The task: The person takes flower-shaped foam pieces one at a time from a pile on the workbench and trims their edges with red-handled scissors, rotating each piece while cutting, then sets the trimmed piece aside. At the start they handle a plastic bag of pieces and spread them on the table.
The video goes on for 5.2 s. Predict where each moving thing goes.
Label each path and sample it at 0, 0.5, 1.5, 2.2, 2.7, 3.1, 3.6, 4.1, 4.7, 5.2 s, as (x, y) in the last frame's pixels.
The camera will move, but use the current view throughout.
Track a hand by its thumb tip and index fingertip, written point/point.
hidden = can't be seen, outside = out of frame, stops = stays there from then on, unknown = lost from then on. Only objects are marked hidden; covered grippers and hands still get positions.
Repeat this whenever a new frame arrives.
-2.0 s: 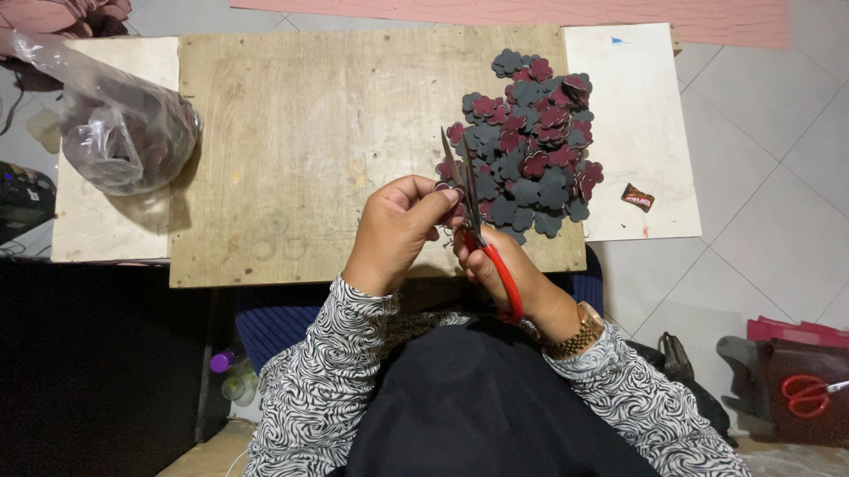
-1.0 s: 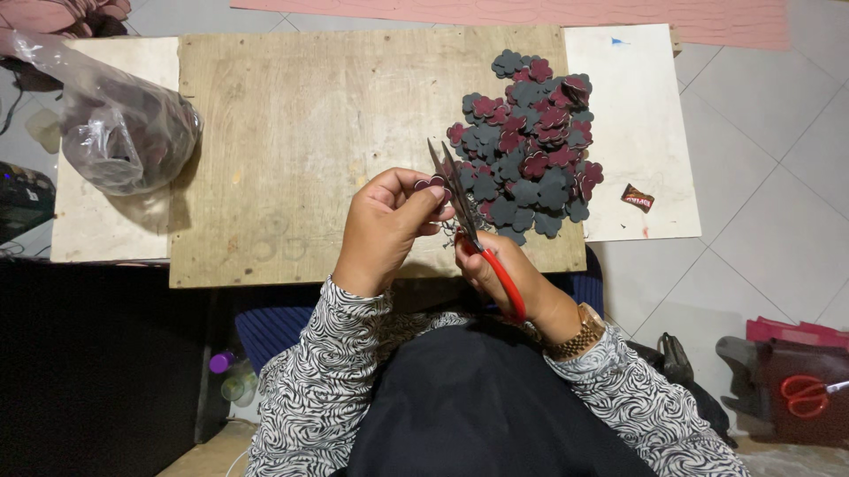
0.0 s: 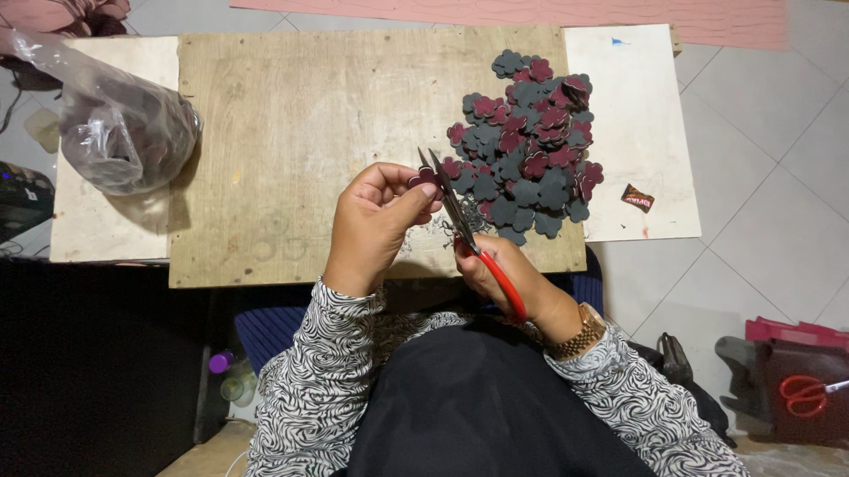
large red-handled scissors: (470, 240) (469, 240) (468, 242) (470, 240) (529, 181) (499, 186) (467, 225) stops
maroon foam flower: (426, 184) (425, 183) (427, 190) (432, 187) (454, 198) (436, 199) stops
left hand: (424, 187)/(421, 179) (427, 188)/(417, 174) (426, 197)/(407, 163) (423, 190)/(415, 175) (437, 201)/(427, 175) (435, 195)/(433, 186) (434, 188)/(436, 195) stops
right hand: (465, 262)/(469, 273) (468, 262)/(469, 274) (469, 267)/(472, 276) (482, 276)/(465, 274) (479, 206)/(475, 196) (454, 220)/(460, 206) (461, 257)/(449, 247) (460, 257)/(449, 249) (465, 250)/(455, 256) (460, 259)/(452, 251)

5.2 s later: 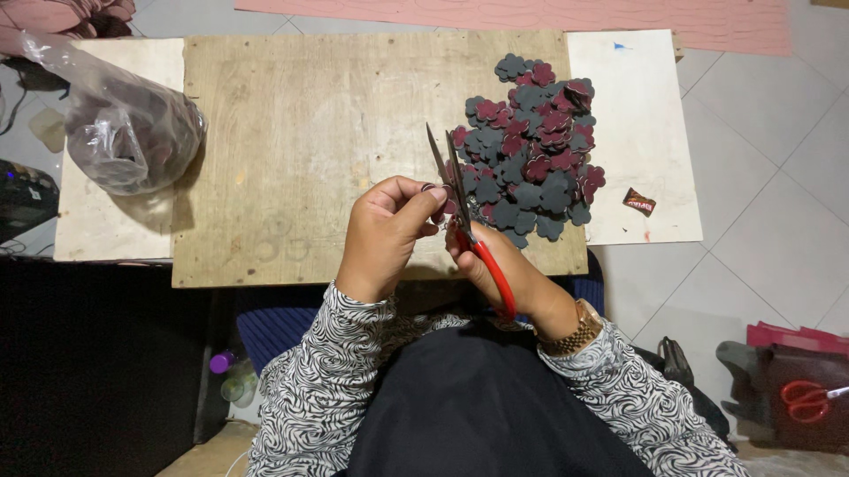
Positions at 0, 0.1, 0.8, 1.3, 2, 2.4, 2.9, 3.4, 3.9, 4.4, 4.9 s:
large red-handled scissors: (467, 228) (467, 228) (467, 229) (479, 220) (471, 226) (477, 219) (499, 202) (510, 196) (510, 193) (562, 222) (591, 216)
maroon foam flower: (438, 200) (438, 200) (435, 199) (428, 189) (424, 187) (415, 165) (413, 158) (376, 162) (277, 176) (286, 180) (286, 180)
left hand: (436, 191)/(436, 198) (437, 191)/(438, 200) (434, 191)/(435, 199) (435, 191)/(440, 175) (430, 185)/(430, 184) (416, 177)/(409, 141) (383, 174)/(406, 136) (373, 153)/(375, 148) (282, 162)/(229, 153) (410, 197)/(345, 149) (505, 214)/(496, 142)
right hand: (463, 261)/(455, 254) (463, 263)/(454, 254) (467, 251)/(461, 263) (484, 239)/(467, 253) (476, 249)/(455, 255) (471, 240)/(456, 243) (517, 209)/(478, 231) (516, 205)/(487, 224) (515, 207)/(488, 223) (555, 248)/(528, 229) (594, 224)/(557, 221)

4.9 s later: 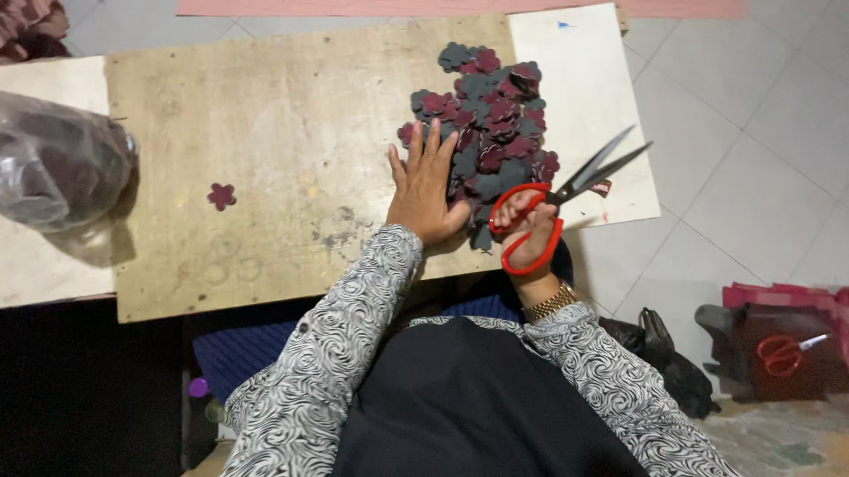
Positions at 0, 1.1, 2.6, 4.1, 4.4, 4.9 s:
large red-handled scissors: (553, 200) (542, 197) (465, 223) (469, 230) stops
maroon foam flower: hidden (465, 113) (440, 159) (449, 180) (457, 191) (453, 192)
left hand: (467, 205)/(450, 132) (459, 117)/(456, 105) (434, 174)/(421, 169) (445, 188)/(440, 179) (452, 195)/(444, 192) (450, 197)/(445, 200)
right hand: (557, 209)/(521, 207) (532, 200)/(509, 207) (460, 263)/(425, 221) (487, 273)/(457, 266) (490, 269)/(449, 263) (479, 271)/(449, 259)

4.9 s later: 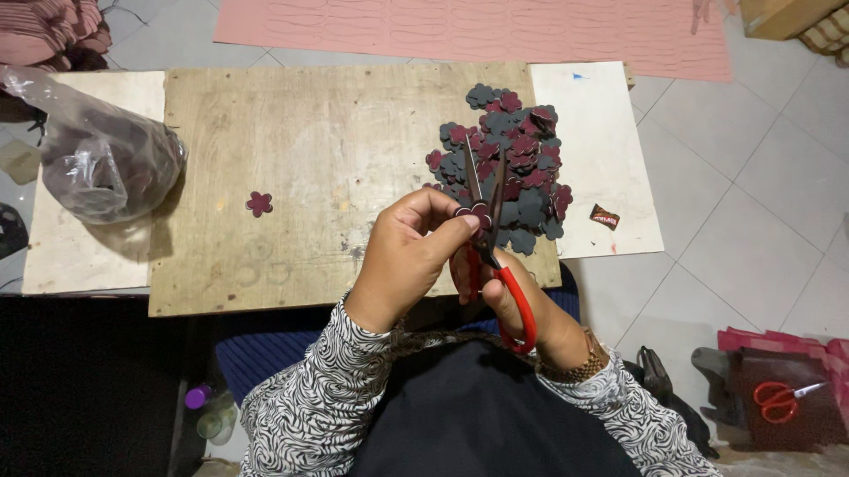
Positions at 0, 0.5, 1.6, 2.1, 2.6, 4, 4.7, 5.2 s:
maroon foam flower: (474, 217) (476, 224) (474, 221) (464, 219) (455, 215) (440, 200) (449, 211) (444, 202)
left hand: (471, 221)/(465, 224) (471, 221)/(472, 224) (468, 219)/(466, 227) (458, 215)/(455, 221) (449, 210)/(447, 214) (440, 203)/(435, 194) (450, 212)/(446, 205) (445, 206)/(441, 196)
right hand: (497, 291)/(464, 281) (502, 295)/(456, 278) (501, 286)/(473, 284) (495, 287)/(473, 285) (491, 284)/(473, 288) (476, 276)/(469, 291) stops

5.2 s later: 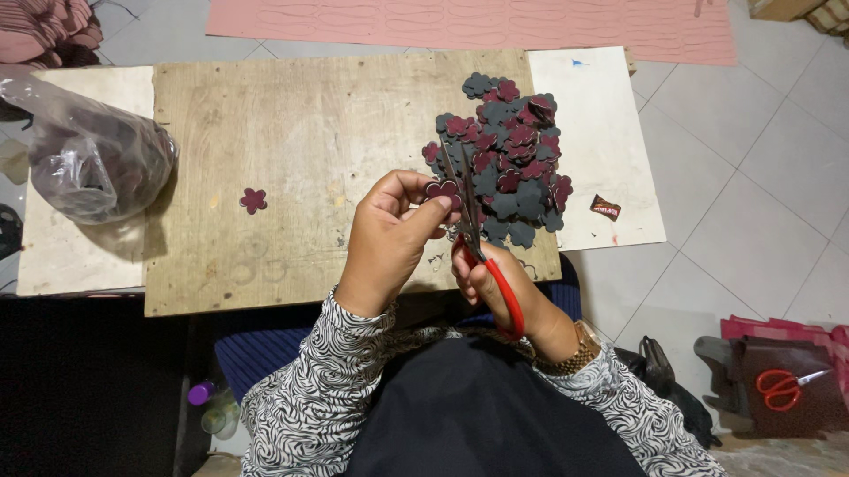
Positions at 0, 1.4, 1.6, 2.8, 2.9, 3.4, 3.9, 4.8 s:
maroon foam flower: (442, 195) (434, 193) (437, 193) (444, 204) (444, 204) (462, 217) (462, 220) (470, 226)
left hand: (443, 199)/(439, 189) (432, 195)/(411, 159) (423, 192)/(406, 150) (440, 209)/(419, 169) (439, 209)/(422, 173) (455, 220)/(448, 211) (460, 222)/(454, 218) (467, 224)/(460, 227)
right hand: (481, 271)/(463, 278) (475, 276)/(473, 291) (477, 276)/(468, 291) (482, 285)/(467, 289) (481, 285)/(467, 288) (494, 294)/(463, 286) (496, 292)/(468, 288) (503, 291)/(467, 289)

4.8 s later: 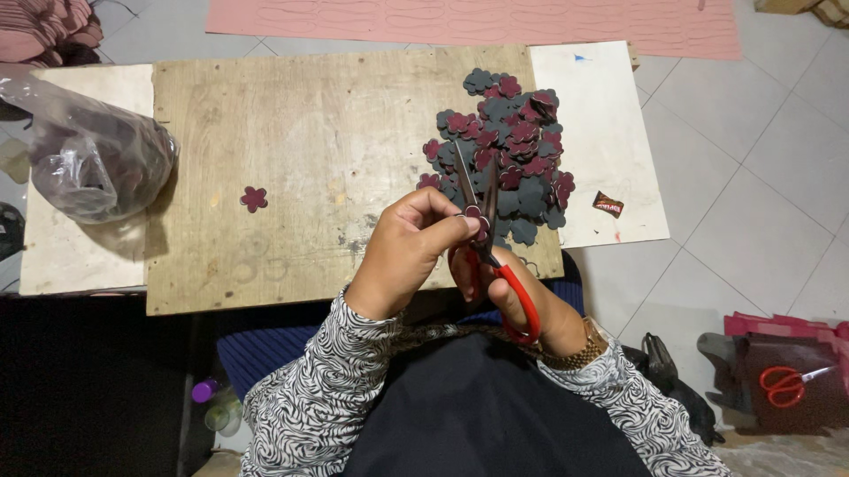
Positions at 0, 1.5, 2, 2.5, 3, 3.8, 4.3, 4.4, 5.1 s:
maroon foam flower: (472, 223) (438, 191) (449, 196) (454, 193) (448, 194) (443, 199) (443, 208) (446, 211) (462, 214)
left hand: (469, 221)/(463, 224) (438, 196)/(446, 186) (450, 206)/(438, 185) (456, 204)/(443, 187) (451, 205)/(437, 180) (442, 204)/(428, 186) (444, 212)/(431, 199) (448, 216)/(434, 202) (458, 216)/(452, 209)
right hand: (506, 288)/(469, 286) (472, 280)/(453, 270) (477, 288)/(453, 269) (477, 281)/(460, 273) (486, 282)/(468, 280) (491, 282)/(475, 292) (491, 286)/(468, 289) (490, 291)/(465, 290) (499, 286)/(464, 287)

